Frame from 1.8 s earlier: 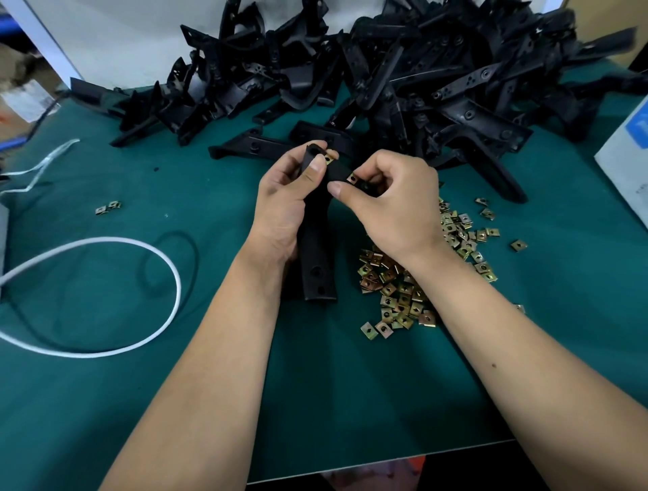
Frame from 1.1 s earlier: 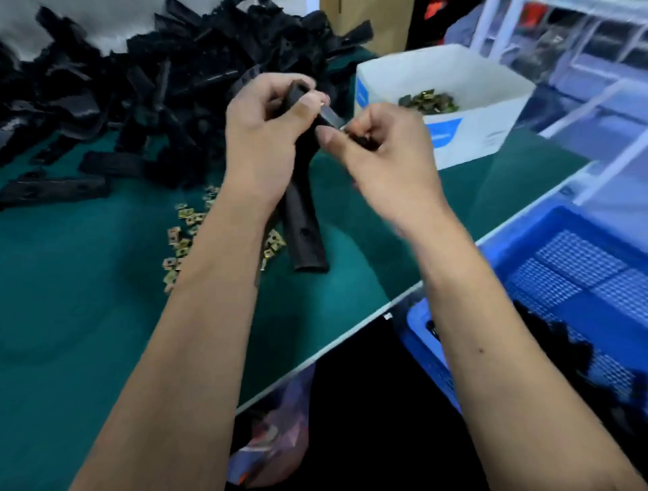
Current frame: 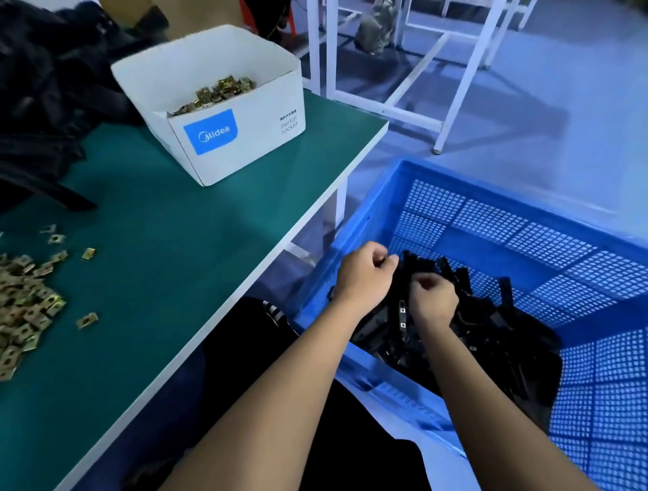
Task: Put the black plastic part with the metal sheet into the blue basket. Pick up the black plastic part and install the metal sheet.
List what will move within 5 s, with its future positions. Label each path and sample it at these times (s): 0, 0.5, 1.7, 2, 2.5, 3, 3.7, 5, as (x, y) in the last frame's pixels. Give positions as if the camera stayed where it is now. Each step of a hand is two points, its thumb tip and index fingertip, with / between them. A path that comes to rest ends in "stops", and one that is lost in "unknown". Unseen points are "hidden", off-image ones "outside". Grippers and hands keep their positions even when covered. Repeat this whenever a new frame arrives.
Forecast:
left hand: (393, 255)/(388, 256) (108, 164)/(124, 167) outside outside outside outside outside outside
right hand: (417, 283)/(413, 278) (150, 190)/(139, 198) outside outside outside outside outside outside

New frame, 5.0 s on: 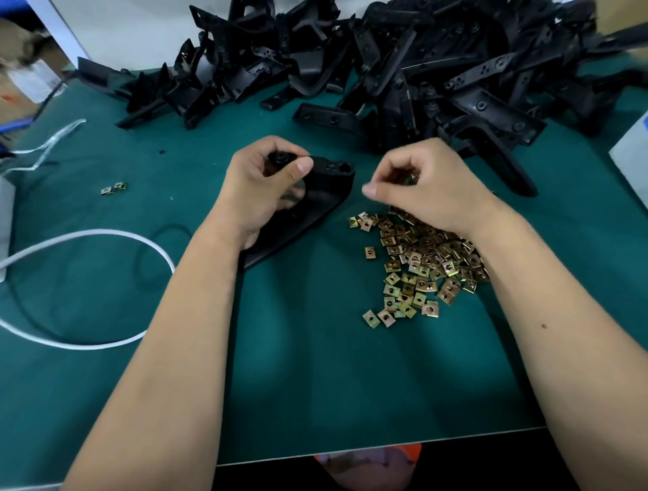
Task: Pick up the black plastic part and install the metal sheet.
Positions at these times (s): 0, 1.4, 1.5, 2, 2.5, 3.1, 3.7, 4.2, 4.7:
black plastic bracket: (312, 202) (320, 220) (318, 221) (318, 222) (316, 221) (328, 218) (344, 209) (341, 208) (334, 205)
brass metal clip: hidden (321, 179) (320, 179) (319, 179) (318, 178) (321, 174) (331, 168) (323, 166) (312, 165)
brass metal clip: hidden (359, 172) (358, 176) (358, 178) (358, 177) (357, 179) (363, 167) (355, 168) (343, 166)
left hand: (307, 161)/(306, 161) (352, 205)/(329, 190) (352, 205)/(328, 191) (351, 205)/(325, 191) (351, 204)/(324, 192) (358, 200)/(334, 181) (371, 191)/(343, 170) (364, 182)/(336, 168) (348, 176)/(341, 149)
right hand: (364, 187)/(373, 195) (366, 173)/(358, 165) (366, 182)/(353, 168) (365, 175)/(350, 171) (367, 178)/(353, 171) (364, 176)/(352, 168) (362, 162)/(363, 160) (361, 163)/(354, 162) (359, 169)/(345, 158)

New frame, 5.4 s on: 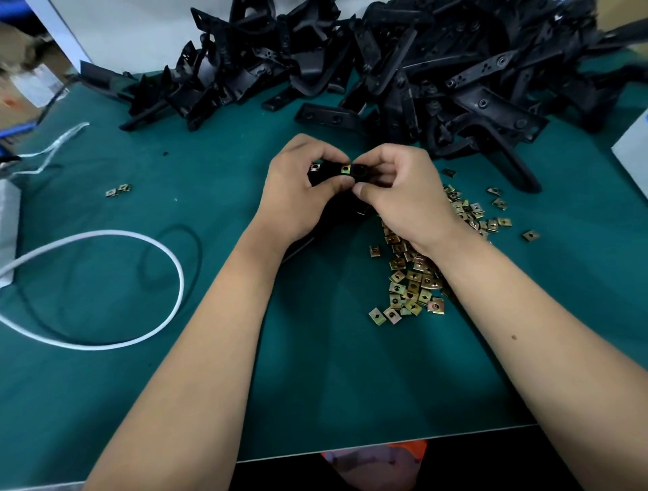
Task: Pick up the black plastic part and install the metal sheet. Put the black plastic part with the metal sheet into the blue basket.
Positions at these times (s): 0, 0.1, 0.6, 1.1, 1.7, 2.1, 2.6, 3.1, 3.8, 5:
black plastic bracket: (337, 206) (332, 208) (329, 215) (322, 217) outside outside outside hidden hidden hidden
black plastic bracket: (336, 118) (336, 118) (336, 118) (336, 118) (336, 118) (336, 118) (336, 118) (336, 118) (313, 117) (289, 164)
left hand: (345, 182)/(341, 166) (345, 180)/(336, 157) (328, 178)/(325, 169) (322, 176)/(321, 170) outside outside outside (587, 124)/(593, 141) (275, 149)/(288, 158) (290, 130)/(264, 163)
right hand: (354, 188)/(352, 167) (354, 185)/(351, 166) (347, 181)/(347, 166) (338, 179)/(340, 163) outside outside outside (555, 185)/(542, 184) (339, 139)/(332, 113) (346, 192)/(346, 187)

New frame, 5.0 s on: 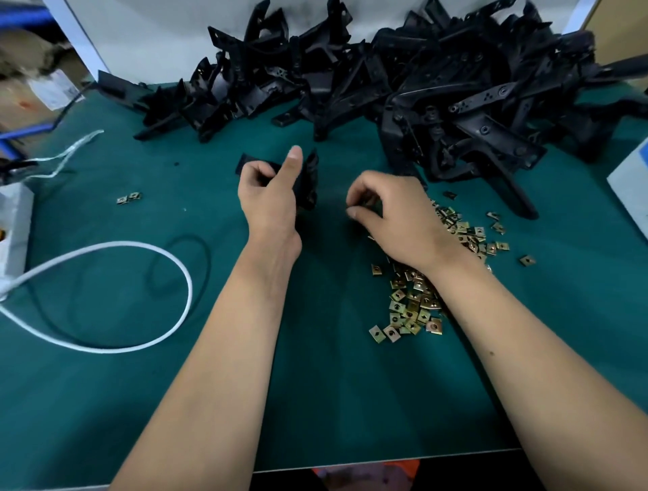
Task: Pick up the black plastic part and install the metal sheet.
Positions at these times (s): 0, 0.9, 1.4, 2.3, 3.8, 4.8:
black plastic bracket: (296, 180) (302, 167) (281, 183) (289, 176) (287, 176) (302, 177)
brass metal clip: hidden hidden (342, 185) (331, 199) (328, 193) (337, 204)
left hand: (299, 149)/(273, 180) (335, 154)/(335, 155) (290, 148)/(302, 156) (316, 160)/(316, 153) (328, 172)/(318, 147) (342, 183)/(342, 163)
right hand: (350, 210)/(350, 206) (353, 184)/(348, 160) (348, 192)/(343, 180) (335, 203)/(337, 183) (362, 183)/(350, 182) (361, 194)/(380, 171)

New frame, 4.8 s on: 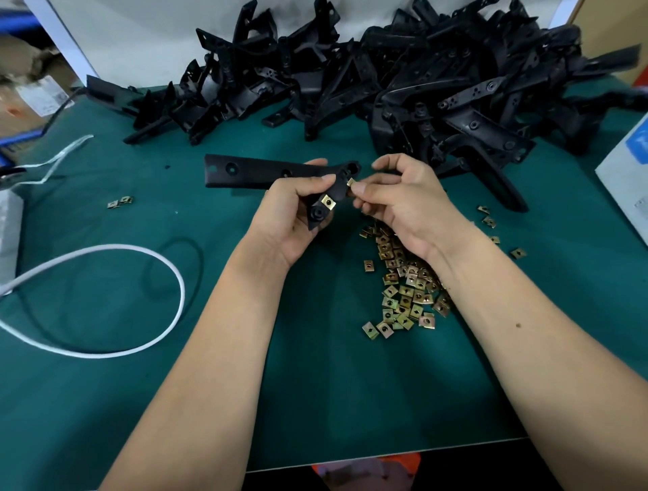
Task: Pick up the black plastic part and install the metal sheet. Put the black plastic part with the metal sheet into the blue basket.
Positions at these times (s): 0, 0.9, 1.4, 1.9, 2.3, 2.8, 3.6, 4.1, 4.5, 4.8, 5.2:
black plastic bracket: (294, 176) (302, 178) (346, 174) (333, 180) (333, 179) (411, 121) outside outside hidden hidden hidden
black plastic bracket: (481, 130) (481, 130) (481, 130) (481, 130) (481, 130) (481, 130) (481, 130) (481, 130) (481, 130) (481, 130) (461, 119)
brass metal clip: (328, 202) (326, 204) (338, 189) (332, 203) (330, 201) (421, 163) outside hidden hidden hidden hidden
brass metal clip: (351, 183) (354, 188) (366, 186) (361, 199) (359, 199) (510, 328) outside hidden hidden hidden hidden
left hand: (333, 182)/(332, 162) (336, 185)/(339, 184) (343, 195)/(333, 172) (339, 213)/(333, 194) (328, 209)/(333, 194) (429, 170)/(423, 148) outside outside outside (322, 156)/(349, 183) (309, 157)/(334, 182)
right hand: (352, 191)/(371, 168) (345, 203)/(339, 172) (369, 193)/(367, 177) (353, 210)/(354, 189) (352, 208)/(351, 191) (451, 128)/(468, 102) outside outside outside/(646, 210) (391, 194)/(403, 159) (398, 146)/(401, 141)

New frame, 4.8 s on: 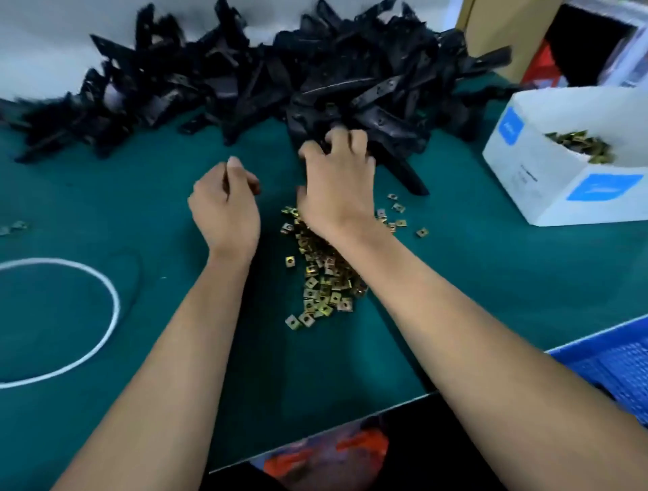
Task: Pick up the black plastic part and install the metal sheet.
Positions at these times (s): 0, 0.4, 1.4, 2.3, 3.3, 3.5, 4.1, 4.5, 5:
black plastic bracket: (383, 126) (362, 115) (205, 107) (179, 174) (209, 167) (209, 168) (213, 169) (218, 167) (179, 162)
left hand: (224, 160)/(256, 184) (213, 162)/(242, 185) (235, 143)/(249, 152) (222, 152)/(200, 162) (248, 167)/(237, 168) (247, 167)/(237, 167) (255, 171)/(244, 163) (269, 172)/(250, 172) (240, 166)/(208, 164)
right hand: (302, 190)/(308, 157) (306, 145)/(307, 140) (249, 118)/(250, 125) (274, 212)/(275, 206) (274, 173)/(276, 168) (278, 161)/(276, 170) (272, 165)/(275, 184) (274, 169)/(280, 188) (268, 220)/(277, 221)

